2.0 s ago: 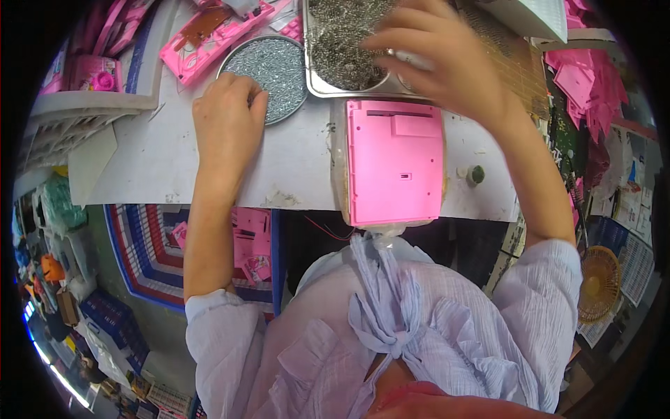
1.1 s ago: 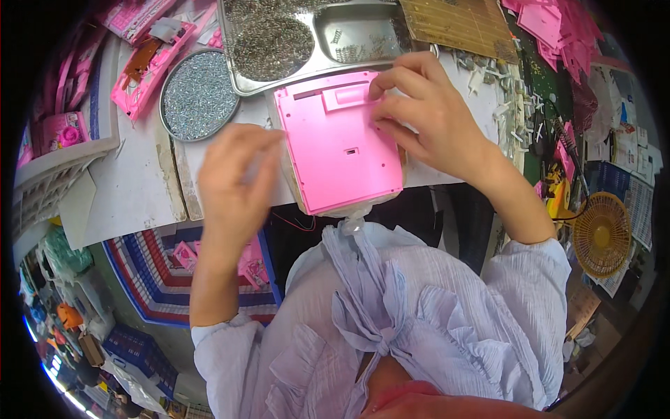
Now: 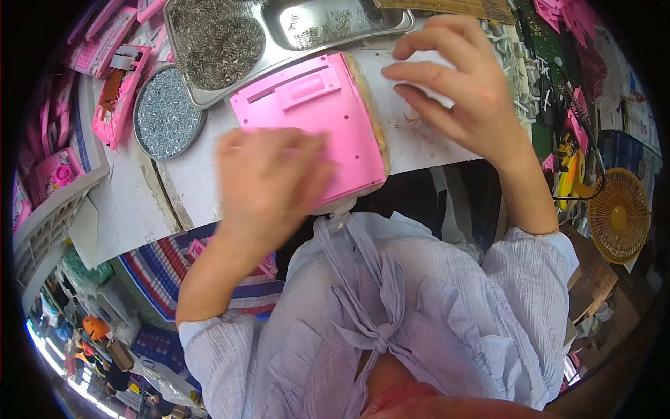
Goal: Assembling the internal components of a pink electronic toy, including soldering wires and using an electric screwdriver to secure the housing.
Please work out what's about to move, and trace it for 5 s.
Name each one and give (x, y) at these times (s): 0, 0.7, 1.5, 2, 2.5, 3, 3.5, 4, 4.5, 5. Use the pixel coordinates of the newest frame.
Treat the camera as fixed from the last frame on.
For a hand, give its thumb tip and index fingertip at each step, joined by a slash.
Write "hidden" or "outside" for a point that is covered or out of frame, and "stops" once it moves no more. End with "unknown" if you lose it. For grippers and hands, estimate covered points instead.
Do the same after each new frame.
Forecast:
gray electric screwdriver: hidden hidden (596, 183) (473, 48) (557, 208) (504, 269) (486, 257) (497, 166) outside (239, 68)
left hand: (301, 156)/(301, 140) (169, 123)/(161, 134) (323, 176)/(318, 165) (181, 118)/(171, 112) (180, 113)/(179, 112) (311, 166)/(301, 166) (317, 165)/(305, 164) (317, 170)/(306, 169) (319, 171)/(311, 169) (316, 172)/(297, 164)

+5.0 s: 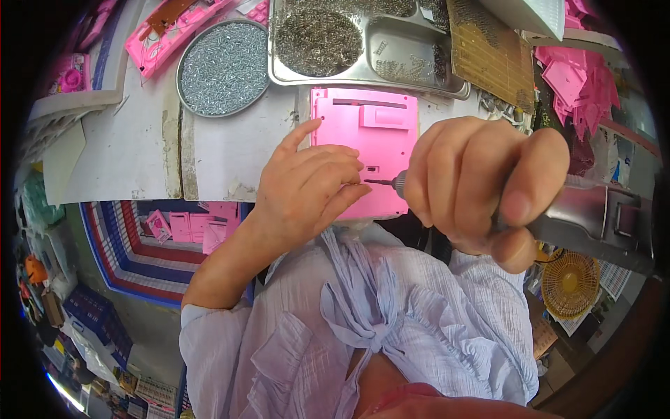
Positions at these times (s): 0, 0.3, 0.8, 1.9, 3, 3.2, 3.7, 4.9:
closed pink toy housing: (364, 153) (364, 153) (364, 153) (354, 158) (332, 159) (332, 159) (332, 159) (378, 156)
gray electric screwdriver: (576, 215) (557, 216) (535, 120) (453, 67) (449, 237) (450, 221) (451, 330) (557, 176)
left hand: (361, 188)/(355, 176) (354, 191)/(342, 179) (306, 152)/(289, 154) (332, 179)/(326, 172) (229, 66)/(219, 67) (241, 77)/(231, 75) (322, 204)/(317, 201) (362, 181)/(383, 153)
right hand: (514, 274)/(523, 208) (477, 274)/(476, 204) (420, 107)/(415, 57) (316, 127)/(310, 89) (314, 208)/(315, 210) (312, 226)/(314, 204) (367, 319)/(360, 245) (481, 142)/(493, 123)

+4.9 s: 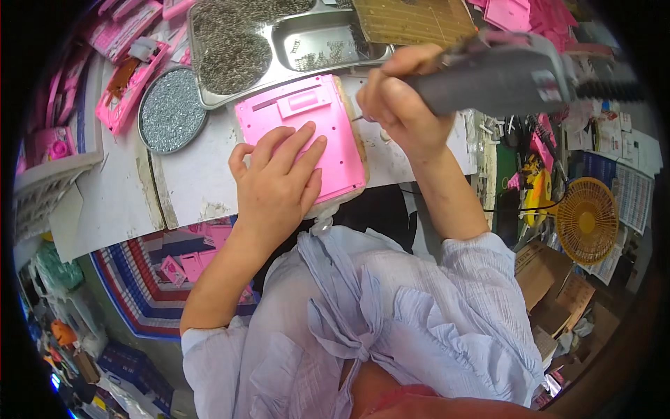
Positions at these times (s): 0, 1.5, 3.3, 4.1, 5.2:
closed pink toy housing: (301, 141) (234, 271) hidden hidden hidden
gray electric screwdriver: (487, 82) (513, 57) hidden hidden hidden
open pink toy housing with circuit board: (132, 82) (132, 82) (299, 148) (302, 148) (305, 151)
left hand: (311, 173)/(320, 141) (210, 274)/(203, 283) (324, 203)/(325, 183) (266, 218)/(261, 214) (287, 224)/(280, 212)
right hand: (382, 85)/(383, 60) (439, 66)/(421, 27) (359, 148)/(368, 146) (296, 218)/(289, 195) (317, 148)/(311, 133)

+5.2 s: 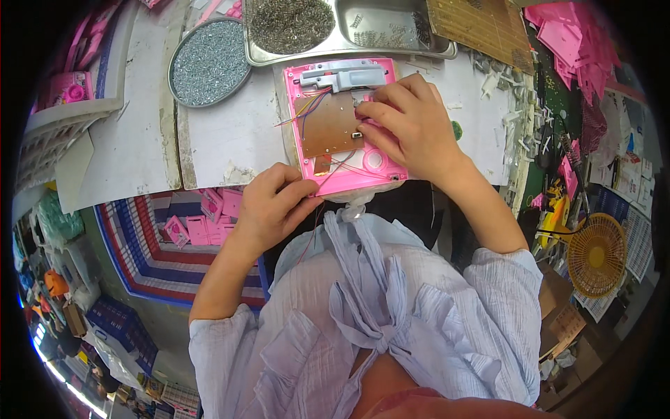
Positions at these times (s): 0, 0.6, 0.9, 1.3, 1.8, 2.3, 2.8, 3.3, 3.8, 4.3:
small round black speaker: hidden hidden hidden hidden hidden hidden hidden hidden (382, 145) (375, 160)
right hand: (365, 128)/(363, 110) (371, 126)/(361, 108) (437, 106)/(431, 91) outside unknown

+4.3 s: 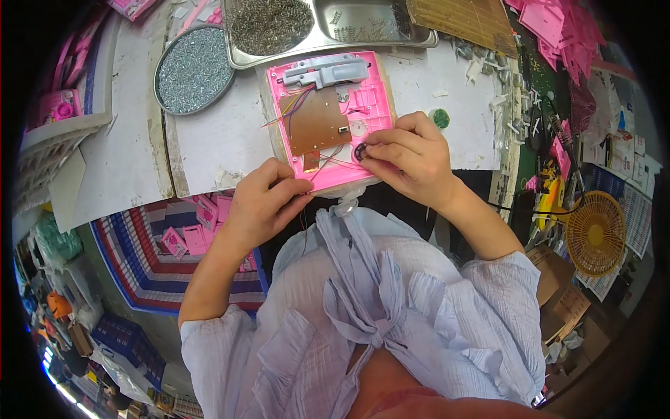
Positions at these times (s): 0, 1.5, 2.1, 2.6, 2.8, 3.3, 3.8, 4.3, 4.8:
small white plastic latch: hidden (462, 80) (399, 143) (380, 174) (407, 189) (466, 156) (447, 156) (438, 151) (427, 126)
left hand: (305, 198)/(305, 185) (338, 19)/(335, 16) (357, 141)/(363, 132) (352, 173)/(357, 147) (381, 194)/(388, 157) (352, 107)/(353, 96) (350, 134)/(353, 120) (349, 137)/(350, 126) (339, 136)/(337, 129)
right hand: (369, 160)/(372, 149) (459, 91)/(454, 72) (393, 159)/(405, 137) (381, 194)/(375, 167) (416, 212)/(398, 177) (471, 174)/(450, 145) (445, 177)/(438, 146) (438, 167)/(428, 140) (429, 138)/(423, 116)

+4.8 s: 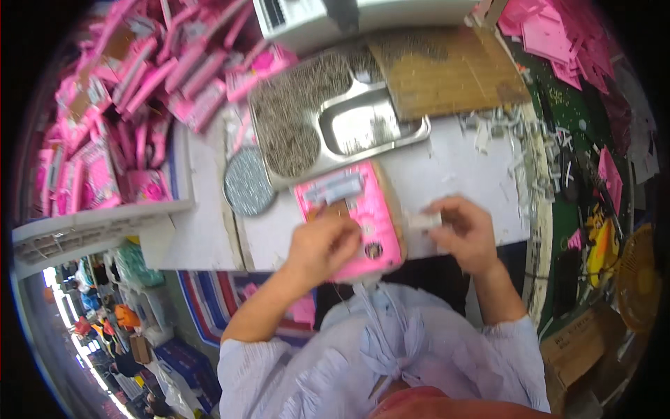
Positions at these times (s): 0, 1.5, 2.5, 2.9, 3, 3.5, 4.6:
small white plastic latch: (424, 221) (376, 228) stops
left hand: (356, 235)/(354, 229) (359, 240)/(356, 235) (369, 245)/(365, 238) (369, 243)/(365, 237) (370, 243)/(365, 237) (368, 242)/(364, 236) (417, 236)/(411, 244)
right hand: (429, 231)/(424, 211) (442, 201)/(436, 180) outside outside outside outside (434, 232)/(437, 207)

